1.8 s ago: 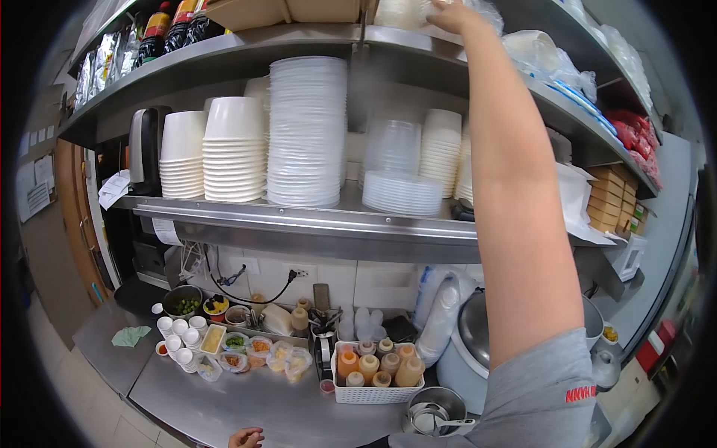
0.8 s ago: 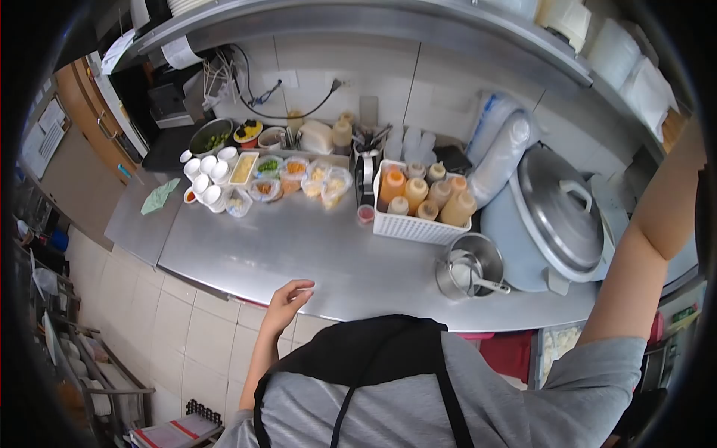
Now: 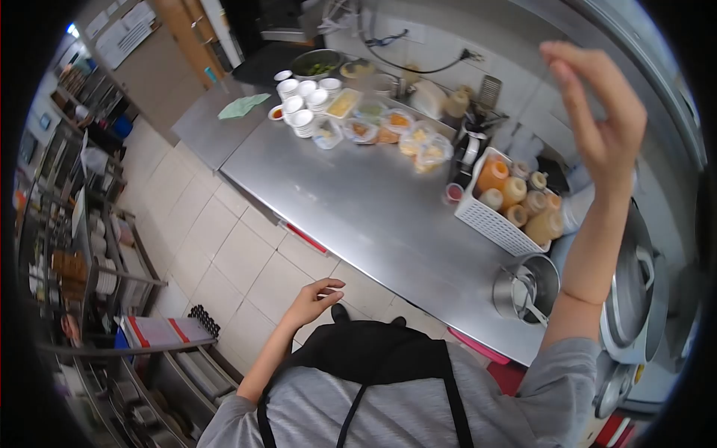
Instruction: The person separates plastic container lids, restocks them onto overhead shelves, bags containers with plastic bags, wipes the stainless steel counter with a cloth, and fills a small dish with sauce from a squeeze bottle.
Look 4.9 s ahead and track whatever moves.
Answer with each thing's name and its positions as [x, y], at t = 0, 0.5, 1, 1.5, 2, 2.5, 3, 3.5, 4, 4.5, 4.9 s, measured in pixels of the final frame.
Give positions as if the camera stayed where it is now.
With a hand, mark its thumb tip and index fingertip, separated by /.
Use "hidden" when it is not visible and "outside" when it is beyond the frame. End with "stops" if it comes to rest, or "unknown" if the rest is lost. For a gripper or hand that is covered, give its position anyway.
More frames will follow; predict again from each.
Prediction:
green cloth: [242, 106] [242, 106] [242, 106] [242, 106] [240, 108] [232, 156] [336, 201] [246, 159] [421, 247] [495, 346] [436, 286]
left hand: [340, 294]/[341, 285] [233, 255]/[236, 249] [235, 166]/[238, 164] [252, 127]/[250, 119] [238, 105]/[239, 105] [213, 151]/[216, 146] [213, 142]/[217, 140] [218, 147]/[223, 146] [279, 182]/[284, 183] [330, 212]/[335, 213] [299, 180]/[303, 181]
right hand: [558, 73]/[555, 51] [334, 188]/[338, 183] [320, 166]/[326, 163] [299, 173]/[306, 169] [270, 173]/[274, 170] [260, 144]/[259, 145] [325, 188]/[342, 175] [232, 166]/[236, 152] [418, 229]/[440, 230] [511, 339]/[520, 355] [424, 261]/[447, 259]

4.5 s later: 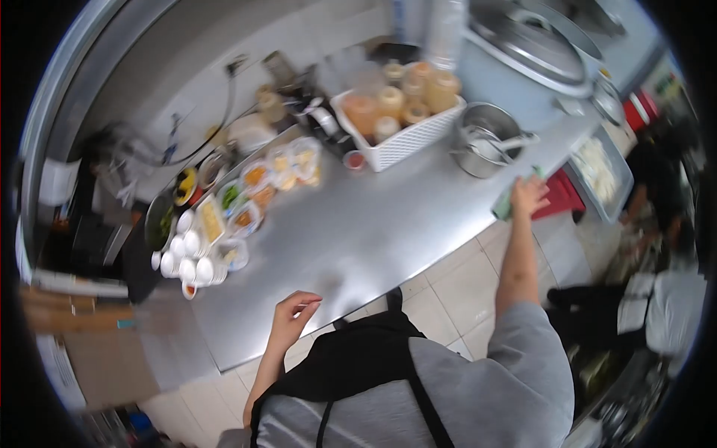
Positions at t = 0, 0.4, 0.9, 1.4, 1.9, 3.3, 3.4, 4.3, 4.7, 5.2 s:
green cloth: [515, 195] [436, 226] [275, 285] [347, 210] stops
small white sauce dish: [168, 263] [168, 263] [168, 263] [167, 264] [260, 282] [249, 287] [246, 285] [215, 256] [210, 263] [210, 263]
squeeze bottle of dark sauce: hidden hidden hidden hidden hidden [378, 85] [376, 83] [232, 190] [218, 206] [218, 204]
left hand: [315, 303]/[318, 298] [266, 313]/[269, 309] [182, 274]/[180, 277] [180, 275]/[179, 273] [249, 280]/[247, 278] [242, 293]/[244, 284] unknown
right hand: [519, 178]/[537, 176] [406, 227]/[415, 203] [272, 318]/[254, 303] [322, 220]/[321, 196] [337, 204]/[336, 183] [375, 99]/[372, 79] [374, 98]/[369, 79] [247, 192]/[204, 203] [231, 212]/[200, 223] [229, 208]/[200, 221]

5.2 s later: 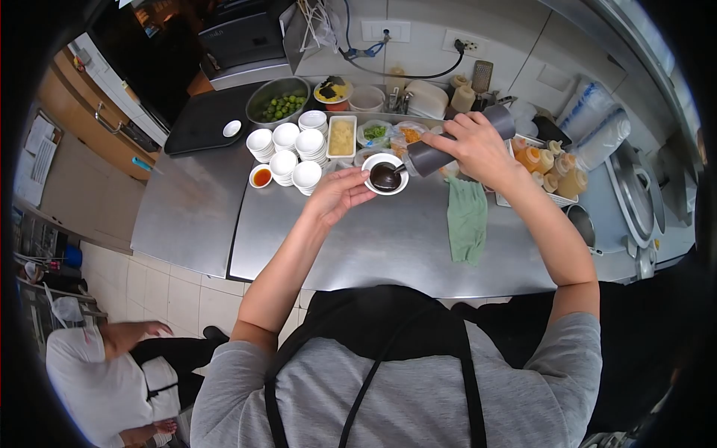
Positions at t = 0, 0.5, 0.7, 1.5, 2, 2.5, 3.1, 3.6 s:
small white sauce dish: [384, 175] [354, 166] [293, 166] [234, 190] [238, 180] stops
squeeze bottle of dark sauce: [459, 141] [480, 118] [529, 98] [543, 124] [545, 146] [545, 146] hidden hidden
black handheld phone: hidden hidden hidden hidden hidden [672, 85] [517, 84] [183, 386]
left hand: [365, 173]/[368, 171] [330, 171]/[335, 168] [273, 178]/[275, 175] [228, 197]/[228, 198] [218, 201]/[221, 202] [218, 213]/[220, 210] [315, 295]/[302, 273] [178, 395]/[160, 374]
right hand: [458, 150]/[430, 137] [468, 135]/[488, 100] [516, 109]/[536, 86] [540, 120]/[551, 111] [591, 57]/[592, 53] unknown

